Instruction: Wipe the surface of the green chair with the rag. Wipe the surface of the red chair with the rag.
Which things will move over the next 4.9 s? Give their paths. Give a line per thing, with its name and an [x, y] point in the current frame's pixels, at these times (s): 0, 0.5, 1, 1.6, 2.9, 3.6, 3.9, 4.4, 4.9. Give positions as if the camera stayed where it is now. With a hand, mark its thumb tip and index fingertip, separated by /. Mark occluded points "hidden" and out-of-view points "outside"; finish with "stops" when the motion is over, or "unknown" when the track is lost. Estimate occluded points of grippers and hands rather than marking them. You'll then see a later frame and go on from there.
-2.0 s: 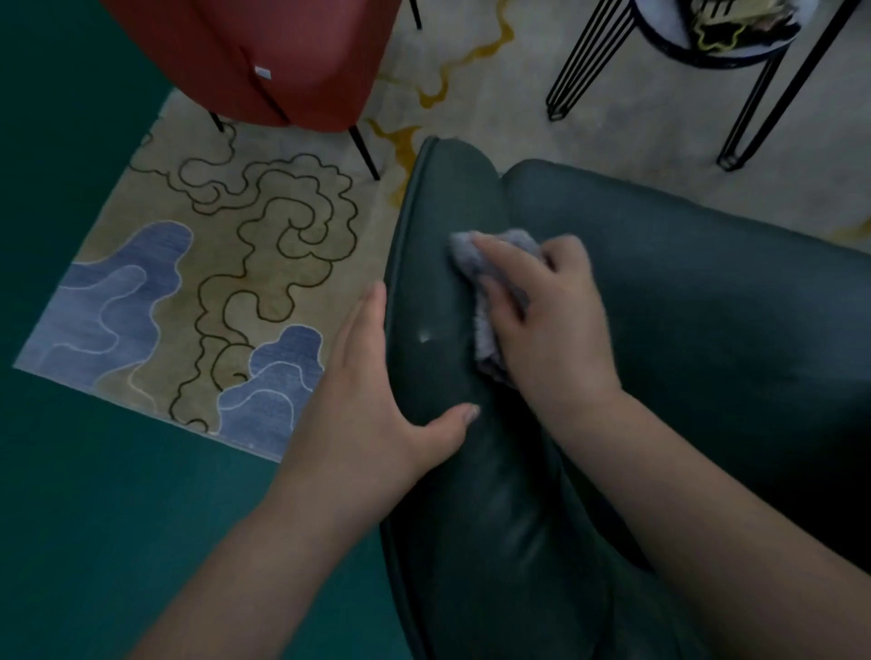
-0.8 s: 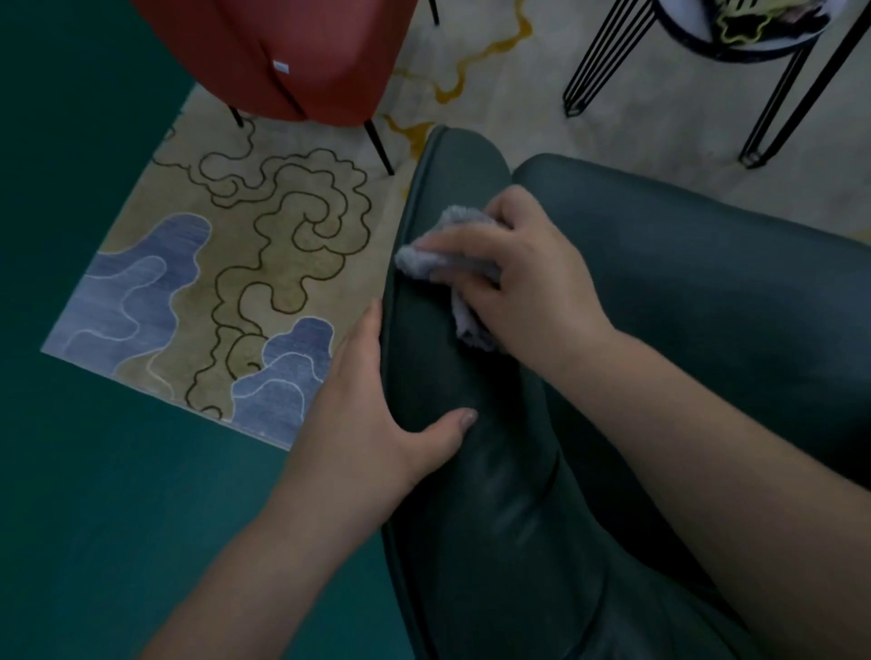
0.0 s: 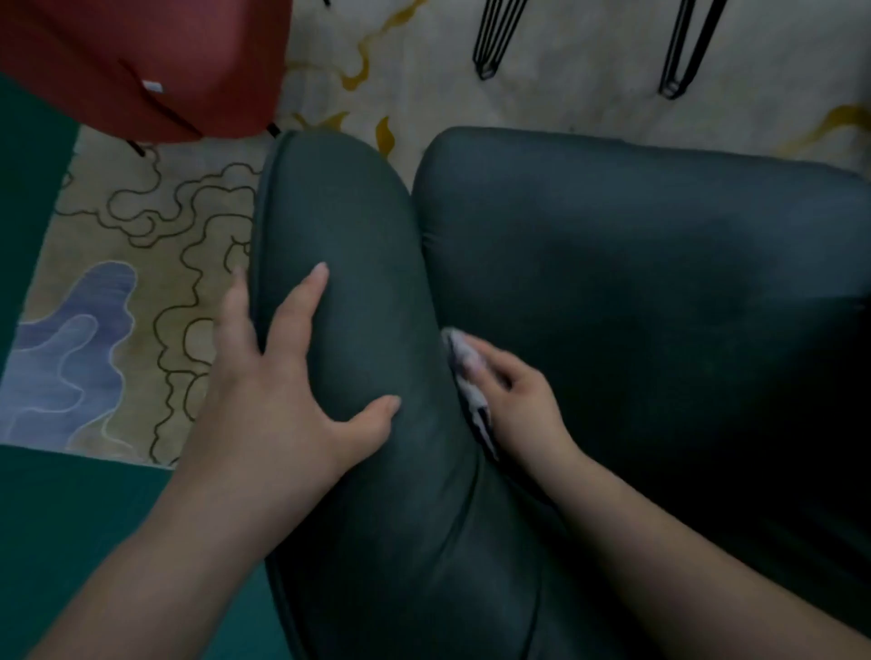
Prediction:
gray cleaning rag: [467, 381] [480, 429] [401, 303] outside outside outside outside outside outside
left hand: [404, 410]/[326, 255] [399, 405]/[317, 257] [159, 318]/[120, 223] outside outside outside outside outside outside
right hand: [459, 354]/[447, 332] [461, 400]/[438, 392] [391, 257]/[376, 224] outside outside outside outside outside outside

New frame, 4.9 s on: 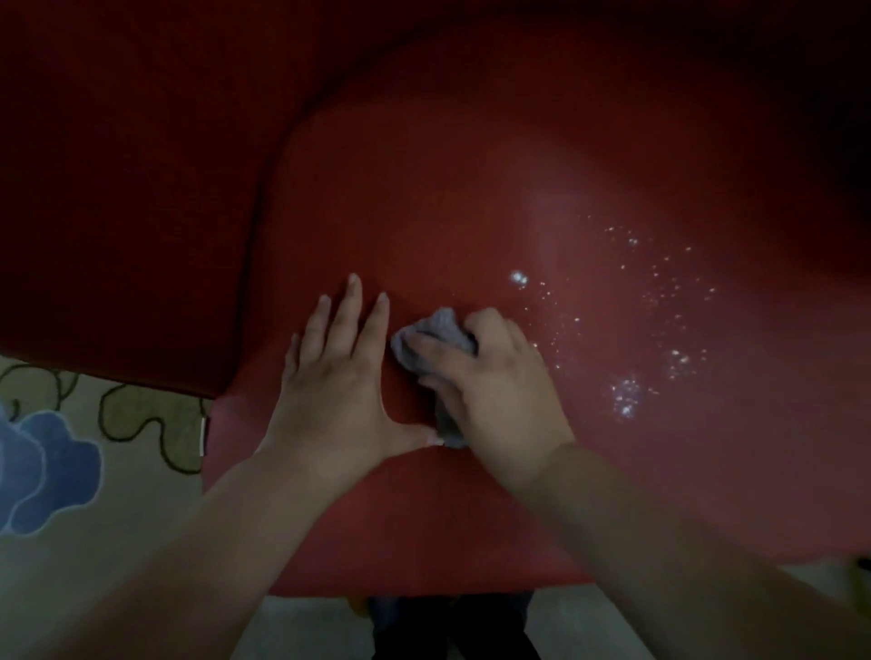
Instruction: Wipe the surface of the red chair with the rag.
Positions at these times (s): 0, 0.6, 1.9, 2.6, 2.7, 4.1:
gray cleaning rag: [435, 354] [524, 239] [506, 356] [699, 341] [615, 347] [742, 260]
left hand: [443, 440]/[378, 286] [438, 438]/[380, 280] [450, 467]/[404, 304] [553, 463]/[529, 302] [553, 453]/[532, 293] [551, 344]/[527, 236]
right hand: [428, 371]/[415, 329] [529, 239]/[514, 202] [511, 361]/[487, 328] [703, 352]/[705, 305] [612, 372]/[614, 312] [741, 265]/[798, 204]

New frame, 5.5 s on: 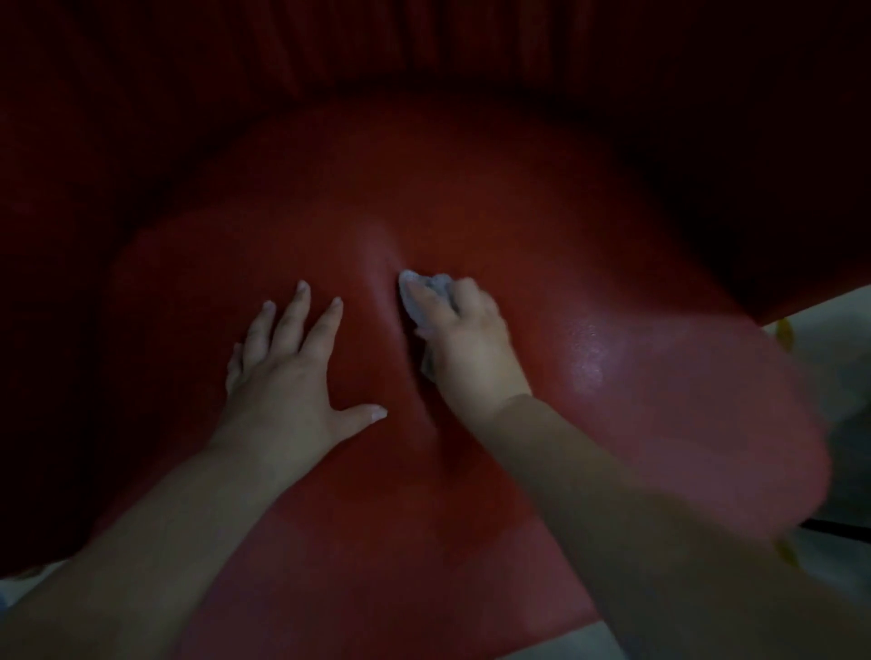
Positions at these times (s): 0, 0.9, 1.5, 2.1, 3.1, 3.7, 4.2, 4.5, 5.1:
gray cleaning rag: [427, 310] [526, 367] [454, 409] outside hidden hidden hidden hidden hidden
left hand: [389, 409]/[333, 290] [379, 464]/[333, 352] [302, 510]/[259, 415] unknown
right hand: [435, 345]/[414, 275] [538, 412]/[535, 347] [453, 419]/[426, 398] unknown

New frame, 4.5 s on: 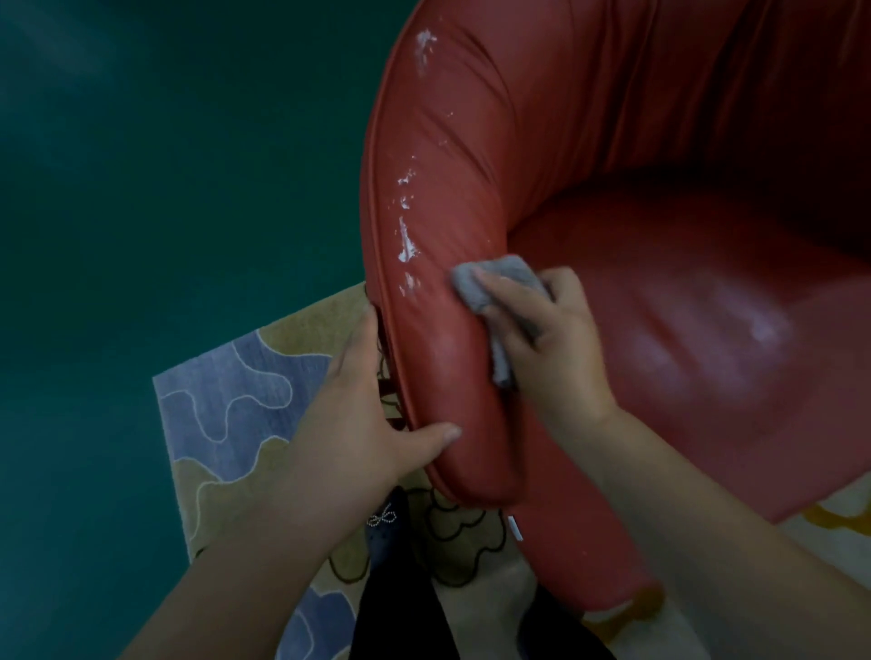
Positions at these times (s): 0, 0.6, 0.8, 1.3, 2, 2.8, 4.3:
gray cleaning rag: [495, 299] [423, 236] [437, 239] [486, 216] [432, 151] [487, 144] [510, 61]
left hand: [466, 437]/[400, 297] [403, 359]/[366, 215] [393, 328]/[354, 188] [377, 258]/[349, 115] [398, 239]/[381, 105] [415, 184]/[380, 59] [421, 35]/outside
right hand: [493, 304]/[486, 263] [426, 225]/[427, 182] [433, 232]/[436, 190] [487, 198]/[495, 160] [420, 146]/[430, 106] [490, 136]/[507, 89] [528, 31]/[549, 6]

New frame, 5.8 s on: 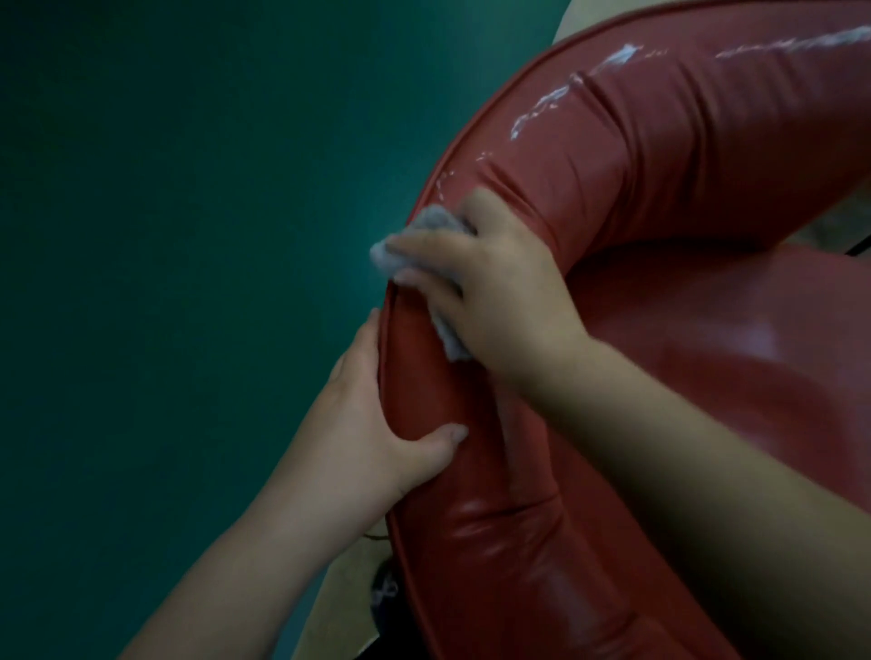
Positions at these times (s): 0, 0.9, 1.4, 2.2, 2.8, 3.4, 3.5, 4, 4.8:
gray cleaning rag: [433, 265] [433, 250] [442, 228] [431, 269] [517, 377] [552, 400] [544, 372] [485, 230] [497, 175]
left hand: [470, 438]/[412, 300] [469, 429]/[409, 283] [470, 424]/[395, 281] [471, 425]/[394, 284] [444, 496]/[384, 291] [453, 444]/[396, 260] [463, 422]/[408, 246] [449, 350]/[414, 202] [450, 302]/[443, 167]
right hand: [394, 262]/[388, 230] [407, 266]/[399, 232] [421, 236]/[424, 232] [414, 276]/[409, 267] [511, 349]/[514, 302] [533, 391]/[534, 353] [535, 347]/[544, 311] [483, 219]/[496, 177] [476, 164]/[489, 137]

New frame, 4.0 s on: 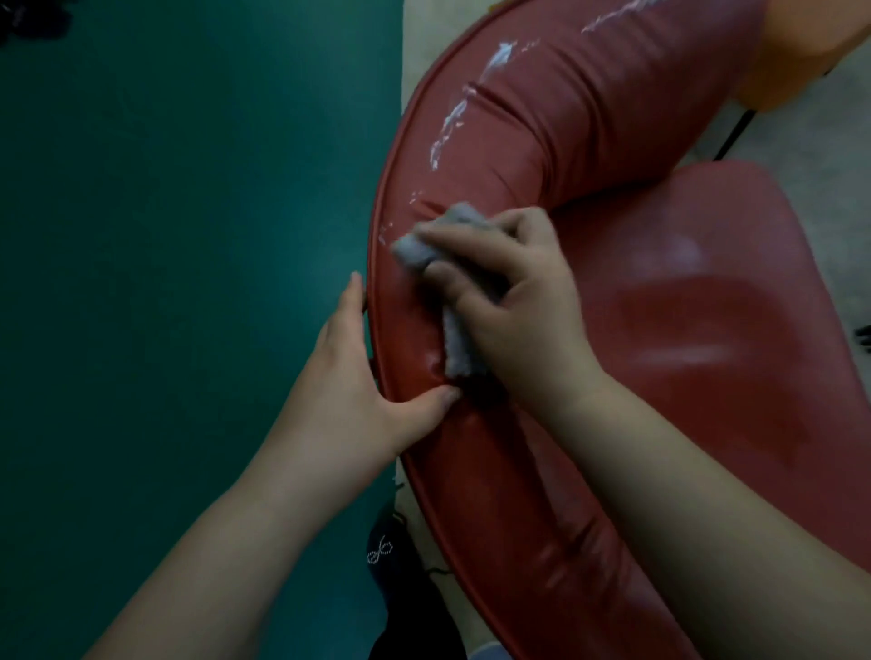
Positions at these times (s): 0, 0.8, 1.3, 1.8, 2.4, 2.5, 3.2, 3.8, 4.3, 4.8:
gray cleaning rag: [449, 272] [436, 211] [440, 164] [448, 151] [531, 136] [470, 67] [505, 86] [522, 119] [525, 107] [502, 101]
left hand: [464, 405]/[364, 265] [447, 358]/[378, 219] [445, 310]/[374, 182] [459, 243]/[402, 135] [439, 190]/[424, 82] [436, 183]/[449, 88] [435, 145]/[470, 39] [435, 149]/[464, 37] [419, 122]/[463, 34] [436, 86]/[466, 5]
right hand: [444, 262]/[441, 217] [411, 207]/[414, 176] [417, 162]/[417, 150] [440, 147]/[439, 125] [518, 110]/[534, 85] [458, 59]/[467, 33] [492, 83]/[497, 58] [510, 119]/[502, 100] [510, 106]/[504, 87] [492, 99]/[490, 71]

